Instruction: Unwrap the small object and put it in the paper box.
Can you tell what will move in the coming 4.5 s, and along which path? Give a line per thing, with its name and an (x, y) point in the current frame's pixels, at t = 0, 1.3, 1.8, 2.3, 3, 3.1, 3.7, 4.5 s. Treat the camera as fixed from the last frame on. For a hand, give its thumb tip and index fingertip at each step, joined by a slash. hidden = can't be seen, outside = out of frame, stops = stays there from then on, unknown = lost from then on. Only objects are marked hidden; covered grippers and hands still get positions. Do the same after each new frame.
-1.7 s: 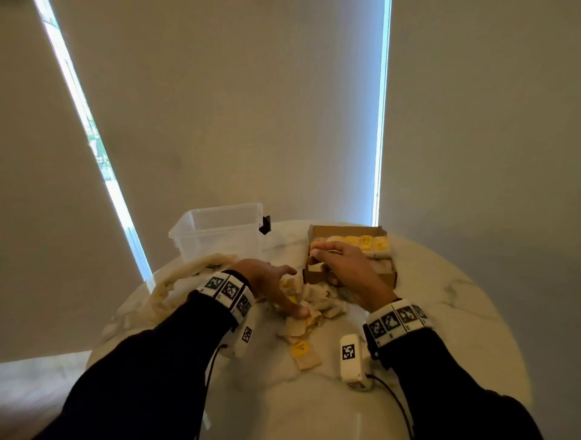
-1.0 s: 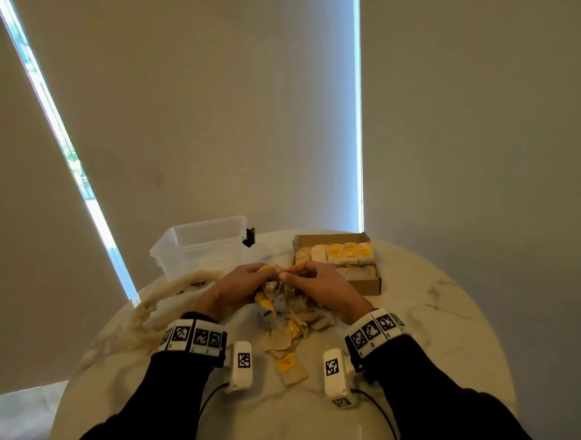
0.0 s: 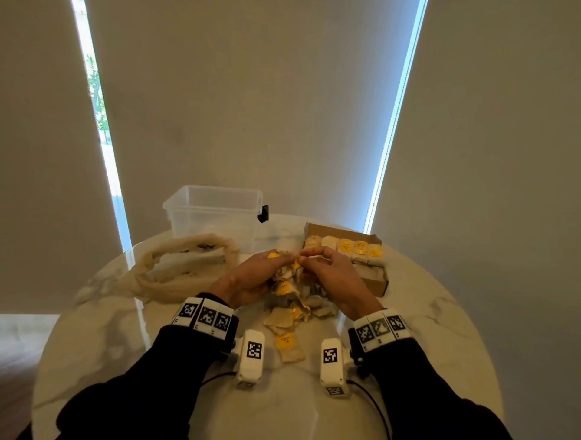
bunch of beige tea bags: (284, 275) (279, 271) (275, 263) (275, 263) (271, 258) (271, 258) (270, 257) (274, 262)
tea bag with yellow tag: hidden (296, 265) (303, 253) (302, 259) (328, 246) (327, 247) (326, 249) hidden
left hand: (296, 253)/(301, 263) (295, 251)/(301, 256) (292, 243)/(298, 248) (296, 258)/(297, 261) (290, 254)/(292, 261) (290, 253)/(292, 261) (290, 254)/(292, 261) (291, 246)/(301, 261)
right hand: (301, 257)/(300, 253) (299, 251)/(297, 254) (313, 244)/(310, 242) (308, 255)/(309, 249) (332, 253)/(331, 240) (328, 254)/(327, 242) (330, 247)/(330, 244) (321, 236)/(318, 237)

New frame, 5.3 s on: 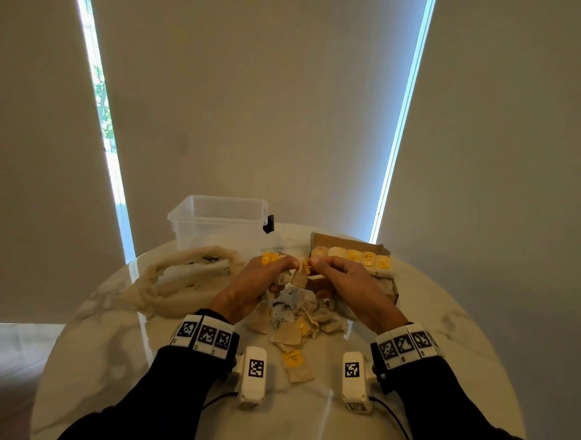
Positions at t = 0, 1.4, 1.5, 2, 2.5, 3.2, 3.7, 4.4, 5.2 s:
bunch of beige tea bags: (276, 268) (274, 268) (274, 267) (273, 268) (273, 268) (284, 278) (282, 267) stops
tea bag with yellow tag: (302, 271) (339, 246) (352, 246) (347, 265) (349, 262) hidden hidden hidden hidden
tea bag with yellow tag: hidden hidden hidden hidden hidden (299, 266) (312, 265) (313, 270) (307, 275)
left hand: (295, 261)/(299, 268) (298, 265)/(300, 271) (297, 264)/(298, 272) (294, 264)/(293, 274) (295, 264)/(294, 274) (309, 281)/(307, 277) (303, 260)/(304, 266) (294, 253)/(302, 265) (301, 261)/(302, 272)
right hand: (316, 260)/(307, 264) (344, 249)/(343, 239) (353, 247)/(356, 238) (347, 269)/(347, 261) (347, 271)/(346, 266) (303, 256)/(302, 259) (313, 252)/(313, 252) (320, 258)/(317, 262) (313, 268)/(312, 262)

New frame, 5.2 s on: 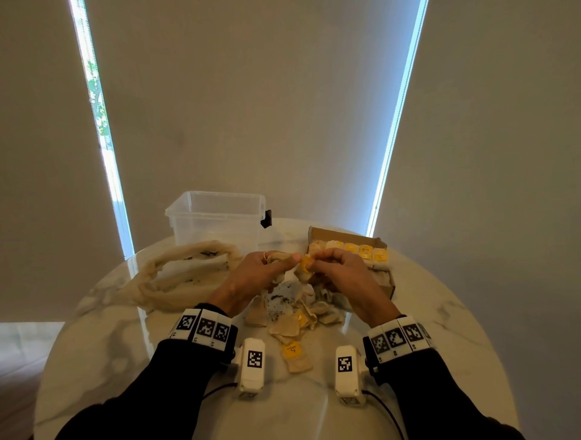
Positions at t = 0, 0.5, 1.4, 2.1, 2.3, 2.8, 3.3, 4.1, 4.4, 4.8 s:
tea bag with yellow tag: (304, 268) (304, 263) (365, 260) hidden hidden hidden hidden hidden hidden hidden
tea bag with yellow tag: hidden hidden hidden hidden (287, 265) (306, 250) (309, 270) (309, 265) stops
left hand: (298, 254)/(299, 265) (299, 263)/(297, 272) (294, 256)/(298, 266) (301, 264)/(292, 278) (305, 280)/(307, 276) (296, 248)/(297, 250) (303, 259)/(301, 265) (303, 258)/(302, 263) (299, 254)/(299, 256) (302, 256)/(300, 259)
right hand: (310, 261)/(310, 255) (309, 265)/(306, 256) (362, 260)/(359, 247) (350, 240)/(345, 233) (293, 260)/(291, 251) (317, 250)/(319, 244) (308, 258)/(305, 252) (316, 258)/(313, 256) (314, 255)/(310, 255) (311, 258)/(315, 248)

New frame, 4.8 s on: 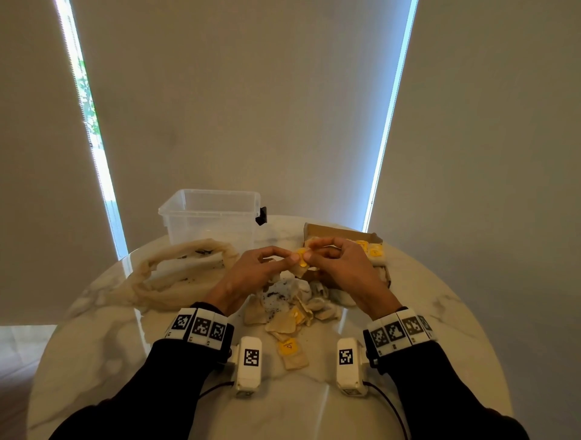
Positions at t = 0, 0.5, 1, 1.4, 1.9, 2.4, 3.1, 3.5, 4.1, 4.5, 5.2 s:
tea bag with yellow tag: (300, 260) (360, 243) (375, 259) stops
plain beige tea bag: hidden hidden hidden hidden (278, 268) (301, 245) (303, 260) (304, 256) (296, 242) (295, 247) (298, 259)
left hand: (297, 253)/(295, 255) (292, 251)/(292, 255) (291, 251)/(293, 257) (282, 235)/(295, 258) (270, 230)/(293, 258) (286, 233)/(294, 250) (294, 256)/(294, 256) (294, 249)/(294, 257) (286, 248)/(284, 244) (282, 249)/(286, 243) (287, 248)/(290, 245)
right hand: (306, 255)/(310, 244) (366, 240)/(363, 231) (375, 260)/(371, 248) (375, 252)/(374, 244) (281, 265)/(292, 253) (305, 248)/(305, 241) (310, 251)/(311, 246) (313, 252)/(314, 245) (304, 252)/(303, 247) (308, 250)/(310, 243) (310, 248)/(308, 249)

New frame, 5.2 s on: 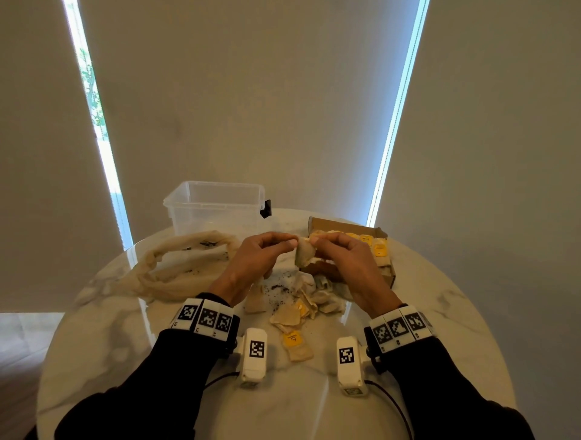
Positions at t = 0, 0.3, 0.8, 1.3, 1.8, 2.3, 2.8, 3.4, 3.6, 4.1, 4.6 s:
plain beige tea bag: (304, 251) (311, 249) (300, 255) (381, 257) stops
plain beige tea bag: hidden hidden hidden hidden (267, 265) (280, 259) (300, 252) (310, 243) (313, 253) (301, 255) (311, 253)
left hand: (292, 240)/(295, 238) (295, 230)/(298, 234) (294, 239)/(297, 243) (289, 239)/(292, 245) (262, 217)/(289, 241) (278, 220)/(296, 236) (284, 238)/(299, 246) (303, 247)/(303, 253) (293, 226)/(301, 240) (297, 244)/(297, 245) (300, 242)/(301, 244)
right hand: (315, 241)/(313, 242) (320, 237)/(316, 240) (302, 252)/(311, 246) (388, 261)/(380, 248) (390, 243)/(385, 231) (287, 268)/(297, 256) (315, 245)/(315, 235) (324, 234)/(326, 225) (319, 246)/(321, 240) (313, 245)/(317, 240) (316, 247)/(320, 234)

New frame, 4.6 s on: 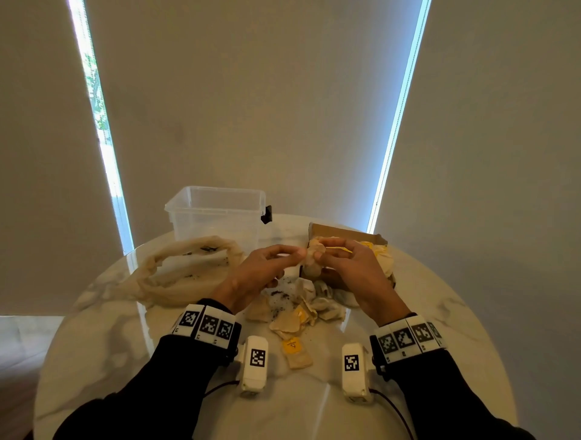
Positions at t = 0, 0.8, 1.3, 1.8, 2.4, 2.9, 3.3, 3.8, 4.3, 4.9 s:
plain beige tea bag: (312, 259) (366, 255) (365, 261) stops
tea bag with yellow tag: hidden hidden (274, 274) (276, 264) (298, 269) (301, 257) (300, 257) (349, 252) (347, 254) (351, 250)
left hand: (301, 248)/(301, 251) (295, 252)/(298, 258) (276, 228)/(296, 253) (245, 213)/(284, 229) (251, 213)/(284, 222) (296, 248)/(297, 251) (297, 258)/(297, 254) (289, 255)/(291, 258) (284, 251)/(286, 256) (273, 296)/(280, 281)
right hand: (317, 253)/(321, 241) (367, 261)/(366, 251) (372, 270)/(365, 262) (278, 262)/(292, 261) (296, 251)/(294, 263) (307, 247)/(306, 248) (303, 263)/(305, 254) (353, 255)/(353, 247) (351, 262)/(347, 258) (300, 281)/(305, 279)

